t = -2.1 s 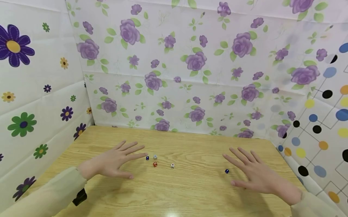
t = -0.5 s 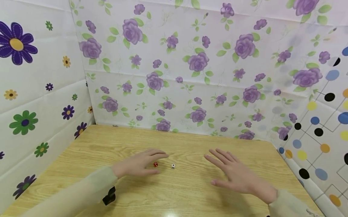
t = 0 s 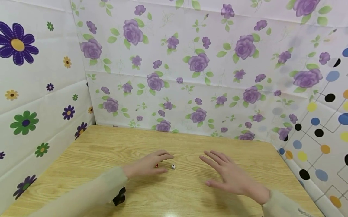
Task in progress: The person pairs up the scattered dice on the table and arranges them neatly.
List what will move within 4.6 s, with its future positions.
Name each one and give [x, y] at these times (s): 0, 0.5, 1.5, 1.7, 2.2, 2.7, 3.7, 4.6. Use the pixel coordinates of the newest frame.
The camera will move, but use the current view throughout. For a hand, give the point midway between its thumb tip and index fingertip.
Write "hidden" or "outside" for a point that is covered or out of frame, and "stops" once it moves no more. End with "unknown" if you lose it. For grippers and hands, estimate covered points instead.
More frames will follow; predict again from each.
white die: [173, 166] [173, 166] [174, 169] [175, 172] [176, 175] [177, 178] [183, 189] [185, 192]
left hand: [169, 162] [172, 164] [172, 169] [173, 171] [174, 174] [174, 177] [180, 187] [182, 190]
right hand: [200, 167] [196, 168] [194, 170] [194, 171] [191, 174] [190, 173] [188, 178] [187, 186]

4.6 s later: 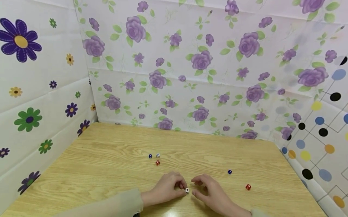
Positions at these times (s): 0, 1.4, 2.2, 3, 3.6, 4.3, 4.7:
left hand: [184, 189] [186, 189] [186, 190] [186, 190] [186, 189] [178, 178] [168, 157]

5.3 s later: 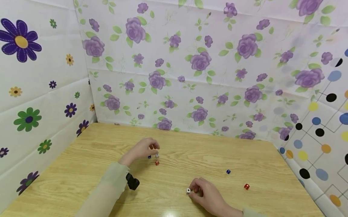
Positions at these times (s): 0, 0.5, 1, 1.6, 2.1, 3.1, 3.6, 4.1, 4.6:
white die: [157, 156] [157, 156] [158, 156] [158, 155] [161, 156] [170, 175] [172, 180] [176, 184] [181, 188]
left hand: [157, 149] [156, 153] [156, 155] [156, 154] [160, 155] [169, 173] [170, 179] [174, 183] [178, 186]

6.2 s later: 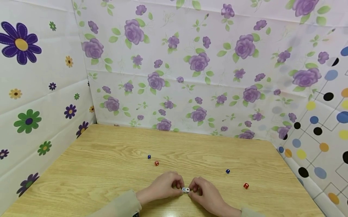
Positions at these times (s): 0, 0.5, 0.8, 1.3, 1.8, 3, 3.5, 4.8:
left hand: [180, 189] [181, 189] [181, 189] [181, 189] [181, 188] [157, 158] [156, 160] [156, 162]

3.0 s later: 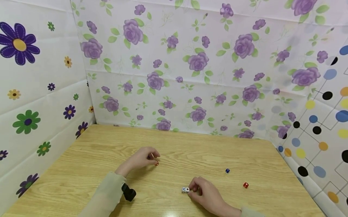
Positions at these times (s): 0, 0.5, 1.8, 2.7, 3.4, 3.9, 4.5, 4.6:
red die: [157, 163] [157, 163] [156, 163] [161, 165] [174, 174] [181, 178] stops
left hand: [157, 158] [156, 160] [156, 162] [160, 164] [172, 173] [179, 177] stops

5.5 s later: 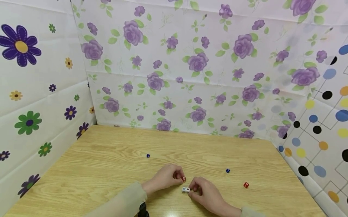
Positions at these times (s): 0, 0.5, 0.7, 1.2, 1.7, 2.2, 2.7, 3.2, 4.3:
red die: [246, 185] [246, 185] [246, 185] [246, 185] [246, 185] [246, 185] [246, 185] [243, 182] [215, 179]
right hand: [186, 189] [187, 189] [188, 189] [205, 178] [228, 169] [240, 177] [241, 181] [238, 179] [212, 178]

